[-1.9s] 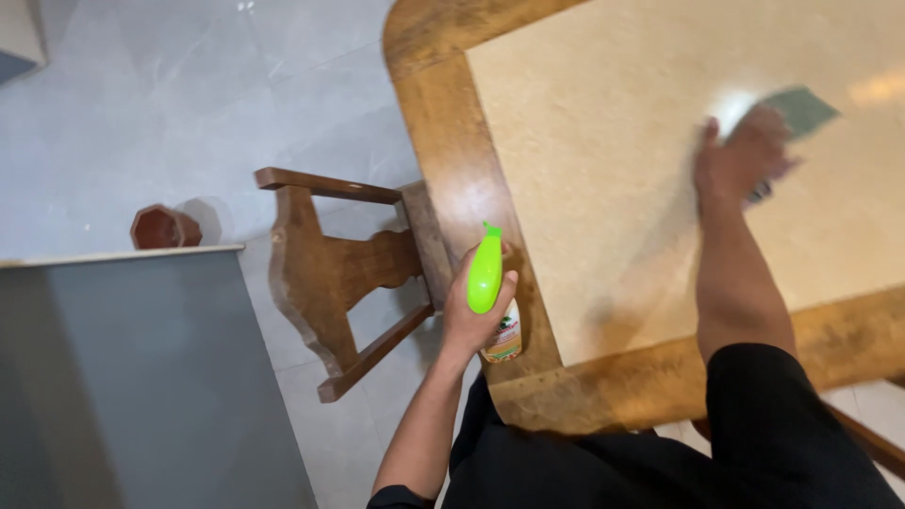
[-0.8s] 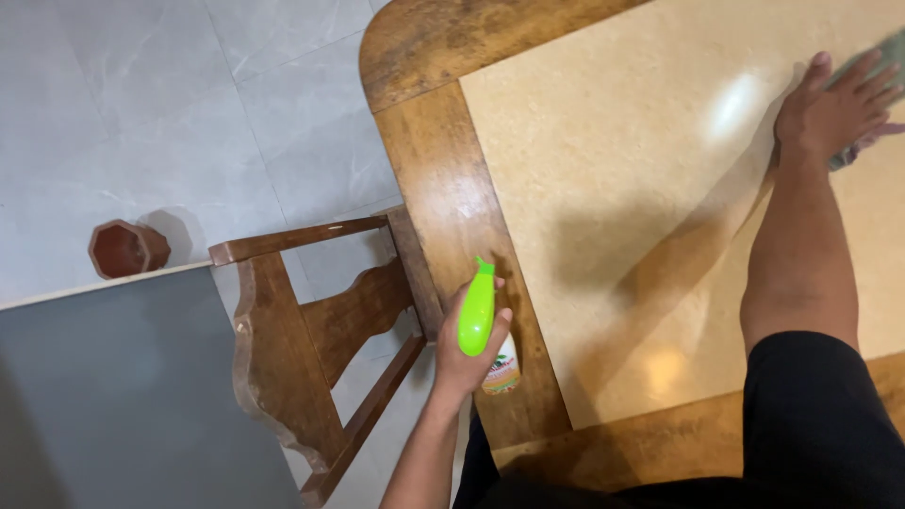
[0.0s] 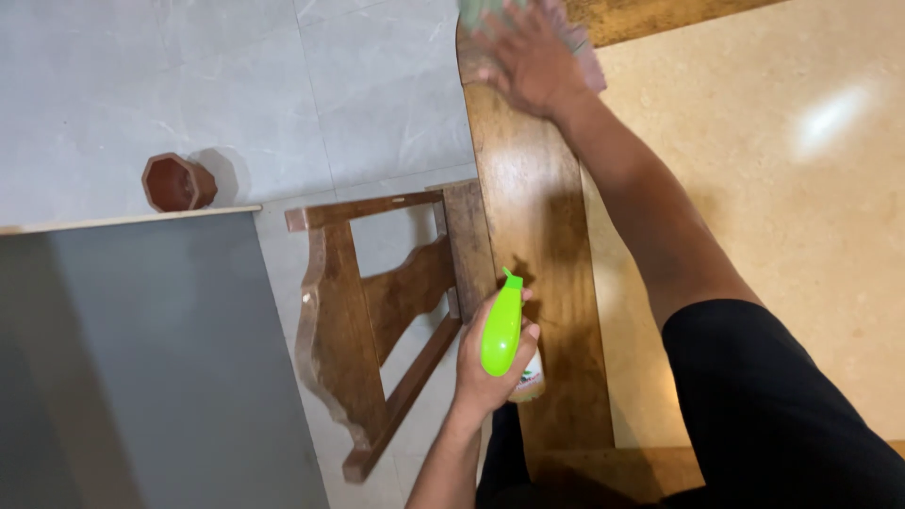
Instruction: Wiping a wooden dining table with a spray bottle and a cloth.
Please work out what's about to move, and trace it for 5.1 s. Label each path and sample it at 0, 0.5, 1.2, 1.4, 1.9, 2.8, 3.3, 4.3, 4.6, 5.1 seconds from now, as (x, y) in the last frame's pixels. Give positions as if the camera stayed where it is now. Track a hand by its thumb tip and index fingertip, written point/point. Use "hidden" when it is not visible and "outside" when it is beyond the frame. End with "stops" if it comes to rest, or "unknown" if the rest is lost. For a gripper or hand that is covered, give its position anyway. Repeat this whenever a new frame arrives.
spray bottle with green trigger head: (511, 341) (508, 465) outside outside outside (588, 469) (589, 504) (644, 406) (634, 385) (652, 369)
green and pink cloth: (534, 31) (533, 213) (559, 407) (566, 437) (626, 365) (693, 180) (611, 244) outside (578, 113) outside
left hand: (533, 331)/(525, 294) (526, 444)/(509, 400) outside outside outside (615, 448)/(602, 406) (620, 488)/(615, 441) (666, 388)/(663, 351) (660, 372)/(650, 328) (672, 354)/(665, 312)
right hand: (477, 66)/(472, 18) (499, 280)/(486, 229) (523, 454)/(522, 412) (532, 472)/(528, 434) (608, 381)/(610, 346) (627, 229)/(665, 178) (589, 275)/(605, 232) (824, 105)/outside (541, 187)/(562, 122) (624, 43)/(656, 12)

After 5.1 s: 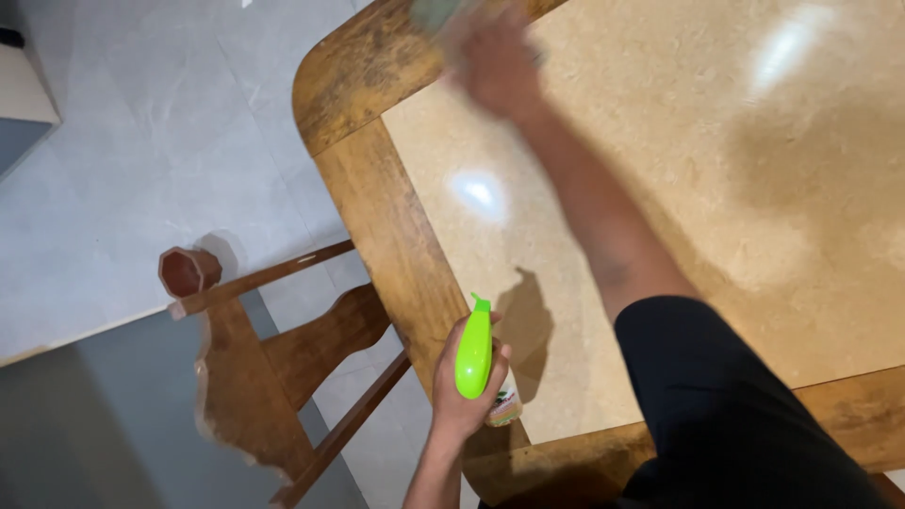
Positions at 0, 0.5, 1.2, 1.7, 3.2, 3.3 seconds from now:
spray bottle with green trigger head: (486, 370) (504, 362) (443, 479) outside (489, 504) (490, 487)
green and pink cloth: (460, 20) outside (458, 220) (657, 273) (884, 321) outside
left hand: (505, 352)/(492, 316) (522, 345)/(515, 310) (458, 458)/(448, 422) outside/(454, 495) (511, 488)/(509, 453) (511, 472)/(507, 436)
right hand: (447, 78)/(470, 43) (888, 11)/outside (439, 288)/(452, 237) (612, 301)/(657, 270) (808, 297)/(885, 292) (847, 268)/outside

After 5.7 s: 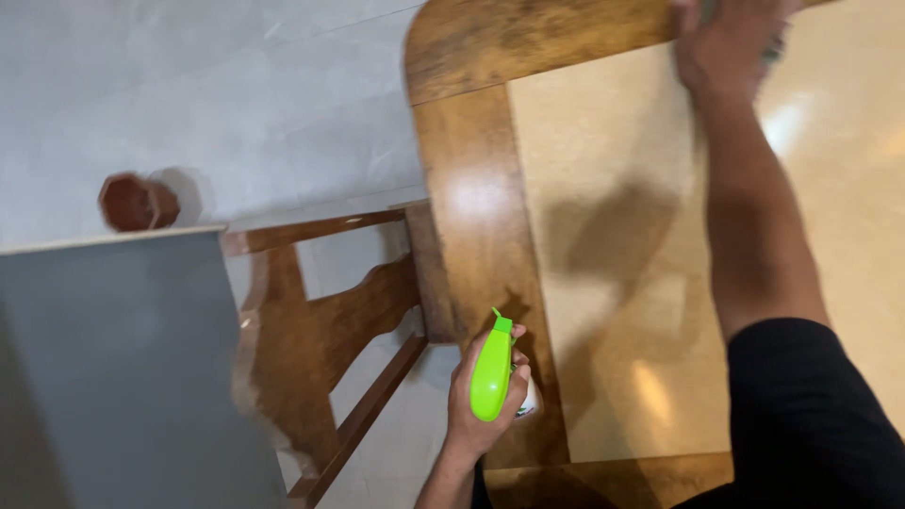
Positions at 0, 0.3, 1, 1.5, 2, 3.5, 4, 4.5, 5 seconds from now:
spray bottle with green trigger head: (499, 378) (459, 386) (610, 421) outside outside outside outside outside outside
green and pink cloth: (756, 28) (591, 40) (898, 95) (845, 188) (515, 313) (647, 366) (620, 402) outside (632, 346)
left hand: (521, 371)/(513, 330) (488, 378)/(475, 339) (604, 401)/(598, 357) (633, 476)/(642, 435) outside outside outside outside outside
right hand: (686, 2)/outside (485, 26)/(529, 39) (823, 134)/(875, 94) (764, 205)/(822, 167) (468, 362)/(480, 315) (591, 412)/(620, 366) (600, 450)/(611, 406) outside (578, 387)/(606, 342)

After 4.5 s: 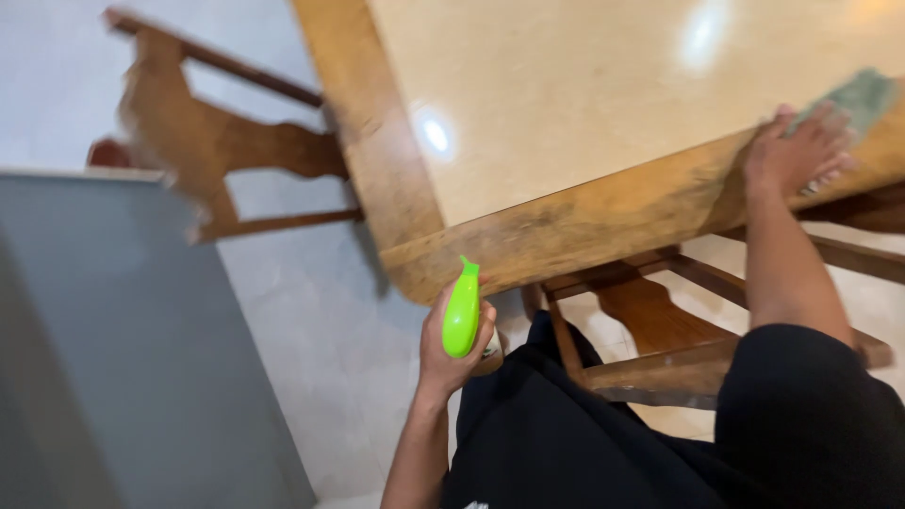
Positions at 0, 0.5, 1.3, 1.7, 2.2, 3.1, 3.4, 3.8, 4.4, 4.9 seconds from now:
spray bottle with green trigger head: (470, 324) (357, 354) (188, 321) (91, 190) (16, 101) outside outside outside stops
green and pink cloth: (844, 116) (488, 129) (410, 204) (380, 69) (368, 27) (384, 87) (386, 101) (330, 75) (385, 62) (376, 97)
left hand: (491, 315)/(480, 276) (404, 336)/(389, 305) (265, 313)/(262, 280) (194, 222)/(193, 181) (134, 143)/(144, 103) outside outside outside outside/(389, 2) (336, 37)/(330, 49)
right hand: (777, 110)/(826, 96) (455, 182)/(472, 136) (386, 237)/(392, 201) (338, 88)/(367, 50) (331, 49)/(363, 18) (398, 82)/(420, 76) (402, 71)/(423, 79) (348, 30)/(365, 32) (403, 81)/(421, 78) (369, 176)/(376, 175)

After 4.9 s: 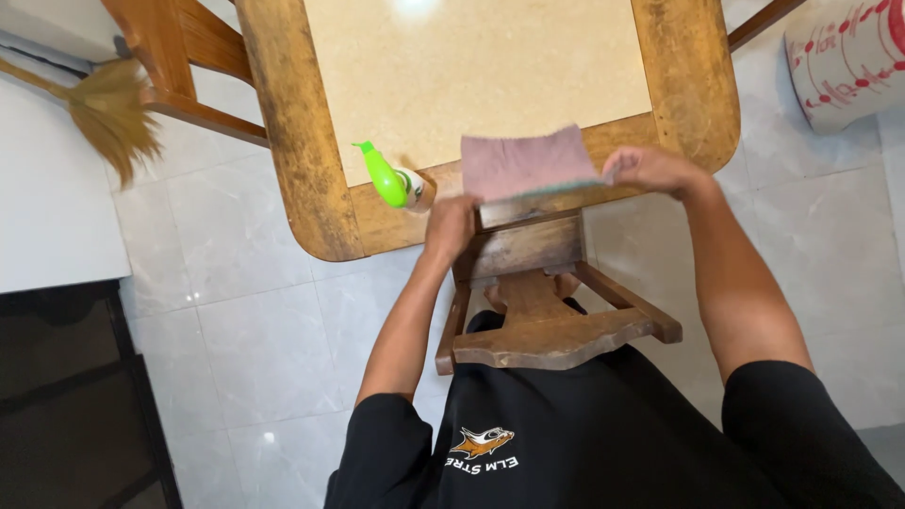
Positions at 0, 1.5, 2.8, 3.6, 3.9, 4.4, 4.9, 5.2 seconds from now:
spray bottle with green trigger head: (400, 182) (400, 182) (400, 187) (346, 230) (308, 279) (344, 261) (399, 243) (344, 267)
green and pink cloth: (529, 165) (482, 165) (616, 158) (576, 126) (415, 175) (421, 207) (698, 122) (590, 106)
left hand: (469, 200)/(475, 211) (433, 236)/(416, 227) (419, 184)/(375, 158) (362, 227)/(329, 200) (336, 272)/(311, 243) (362, 254)/(341, 224) (408, 234)/(390, 205) (368, 261)/(345, 228)
right hand: (606, 179)/(602, 175) (495, 165)/(485, 157) (643, 139)/(648, 126) (551, 149)/(563, 115) (398, 208)/(393, 167) (425, 229)/(405, 207) (674, 118)/(707, 102) (554, 110)/(584, 82)

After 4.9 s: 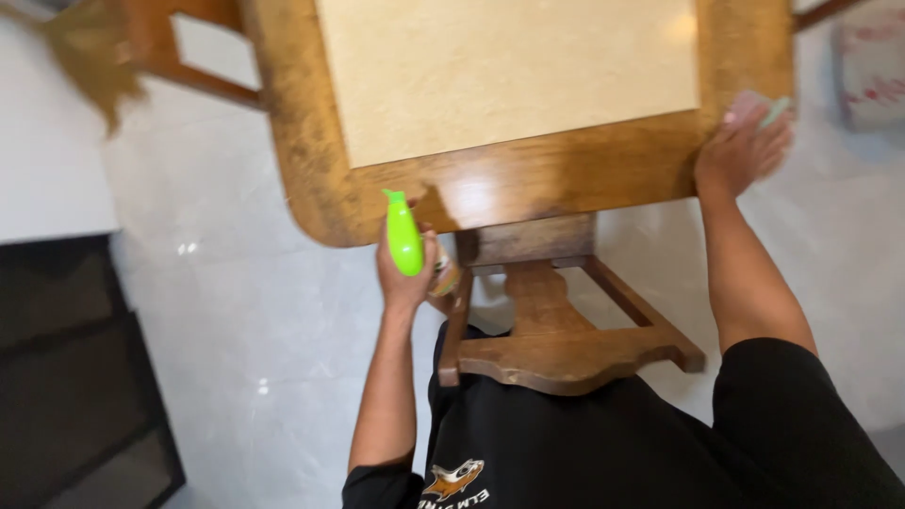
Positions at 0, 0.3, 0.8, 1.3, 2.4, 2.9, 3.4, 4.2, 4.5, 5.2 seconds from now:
spray bottle with green trigger head: (420, 250) (376, 269) (255, 311) (222, 262) (185, 222) (173, 241) (214, 243) (220, 244) (215, 246) (199, 238)
green and pink cloth: (754, 123) (637, 96) (322, 169) (310, 203) (321, 183) (321, 180) (321, 178) (319, 178) (316, 185) (304, 169)
left hand: (428, 232)/(409, 200) (381, 259)/(358, 222) (257, 309)/(234, 276) (220, 262)/(193, 226) (179, 225)/(157, 178) (165, 250)/(150, 203) (206, 261)/(197, 213) (209, 254)/(202, 211) (205, 260)/(195, 213) (190, 247)/(182, 203)
right hand: (728, 116)/(768, 101) (595, 97)/(633, 67) (308, 196)/(302, 162) (309, 226)/(299, 202) (309, 199)/(323, 157) (309, 200)/(324, 160) (307, 200)/(322, 160) (303, 199)/(320, 162) (307, 203)/(317, 169) (308, 172)/(305, 142)

